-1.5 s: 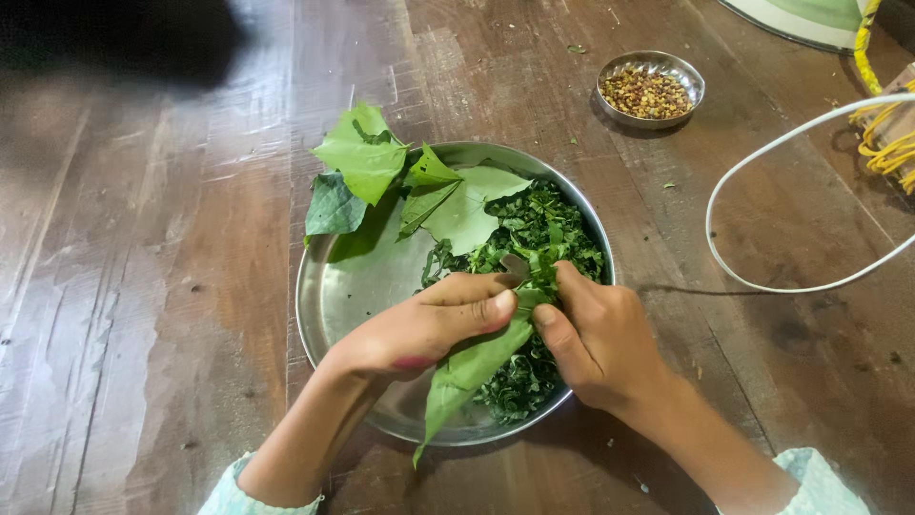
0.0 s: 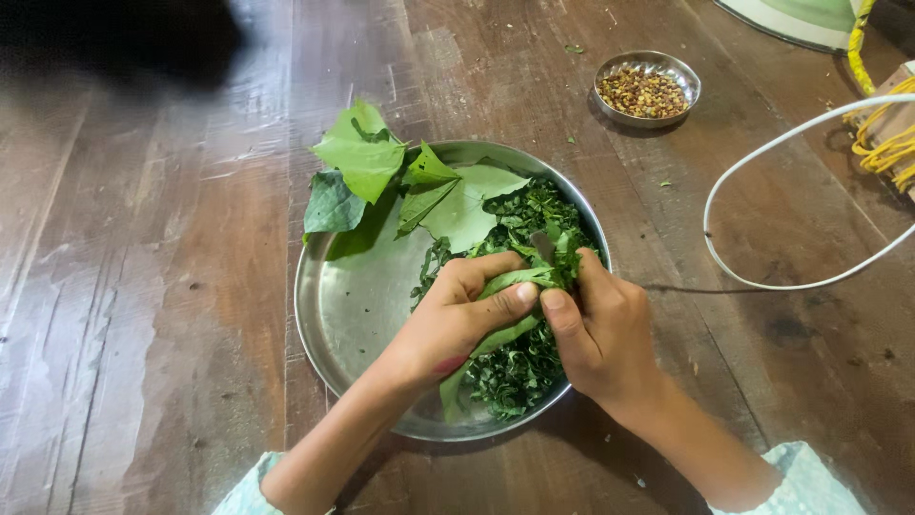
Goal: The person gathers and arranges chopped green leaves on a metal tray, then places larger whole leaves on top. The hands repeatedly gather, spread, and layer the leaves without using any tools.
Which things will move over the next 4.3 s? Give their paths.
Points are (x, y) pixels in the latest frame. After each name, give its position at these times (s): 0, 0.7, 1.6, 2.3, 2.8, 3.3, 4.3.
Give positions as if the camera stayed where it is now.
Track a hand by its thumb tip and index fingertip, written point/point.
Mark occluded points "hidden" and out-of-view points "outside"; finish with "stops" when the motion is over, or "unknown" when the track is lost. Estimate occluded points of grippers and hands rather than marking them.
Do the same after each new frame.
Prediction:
rolled bunch of green leaves: (503, 318) (489, 340) (474, 337) (469, 329) (470, 340) (470, 341) (495, 293)
small knife with pink handle: (545, 248) (539, 273) (523, 283) (534, 278) (516, 273) (522, 282) (526, 266)
left hand: (534, 289)/(553, 288) (535, 292)/(554, 302) (521, 290)/(513, 306) (519, 280)/(518, 303) (519, 293)/(524, 314) (523, 299)/(525, 312) (530, 294)/(548, 273)
right hand: (549, 289)/(559, 285) (550, 302)/(553, 300) (537, 302)/(536, 302) (558, 279)/(547, 326) (523, 350)/(541, 291) (528, 323)/(525, 287) (546, 283)/(535, 298)

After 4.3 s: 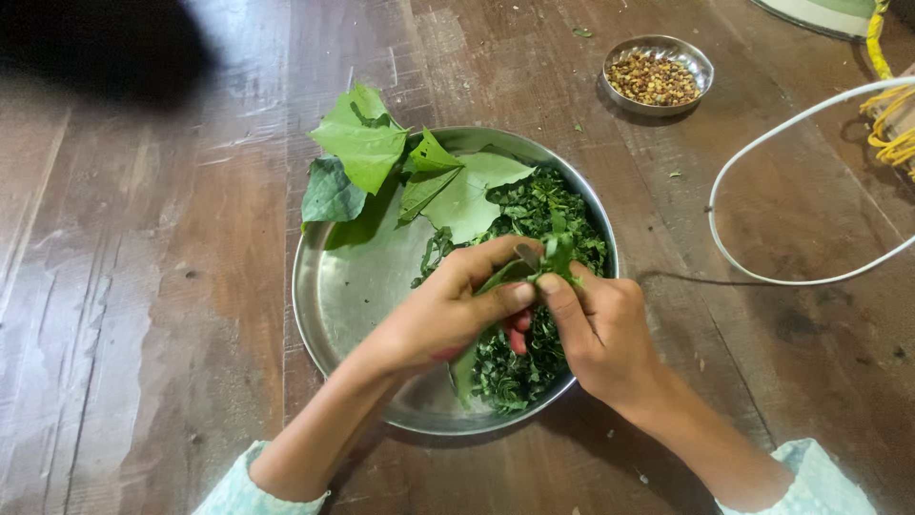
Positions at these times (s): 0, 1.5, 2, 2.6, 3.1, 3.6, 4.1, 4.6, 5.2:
rolled bunch of green leaves: (497, 286) (491, 322) (494, 317) (493, 308) (488, 297) (486, 308) (492, 309) (485, 314) (476, 305)
small knife with pink handle: (530, 259) (534, 258) (528, 267) (521, 261) (545, 250) (530, 254) (524, 263) (501, 294) hidden
left hand: (534, 288)/(553, 266) (533, 287)/(552, 276) (529, 282)/(540, 282) (521, 280)/(534, 278) (513, 269)/(522, 264) (520, 275)/(531, 271) (520, 282)/(531, 278) (510, 291)/(512, 297) (498, 284)/(512, 277)
right hand: (551, 277)/(539, 292) (521, 306)/(576, 301) (526, 295)/(565, 305) (531, 284)/(554, 304) (573, 261)/(563, 312) (528, 300)/(570, 298) (528, 300)/(571, 303) (522, 316)/(557, 315) (563, 275)/(564, 323)

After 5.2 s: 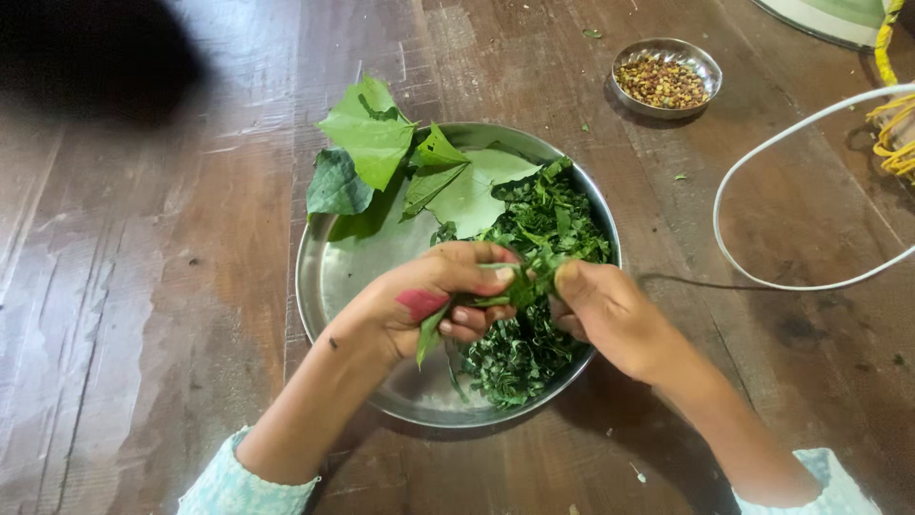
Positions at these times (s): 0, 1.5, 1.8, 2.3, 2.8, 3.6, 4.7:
rolled bunch of green leaves: (479, 299) (467, 321) (522, 269) (560, 278) (541, 268) (553, 286) (509, 243)
small knife with pink handle: hidden (552, 273) (578, 251) (606, 270) (561, 251) (538, 257) (565, 251)
left hand: (501, 279)/(515, 273) (512, 274)/(505, 265) (542, 278)/(542, 262) (547, 304)/(551, 247) (529, 272)/(539, 261) (544, 281)/(550, 303) (505, 241)/(518, 255)
right hand: (566, 271)/(565, 319) (533, 298)/(551, 267) (554, 274)/(557, 279) (570, 263)/(567, 275) (535, 294)/(569, 287) (547, 299)/(565, 296) (583, 258)/(567, 314)

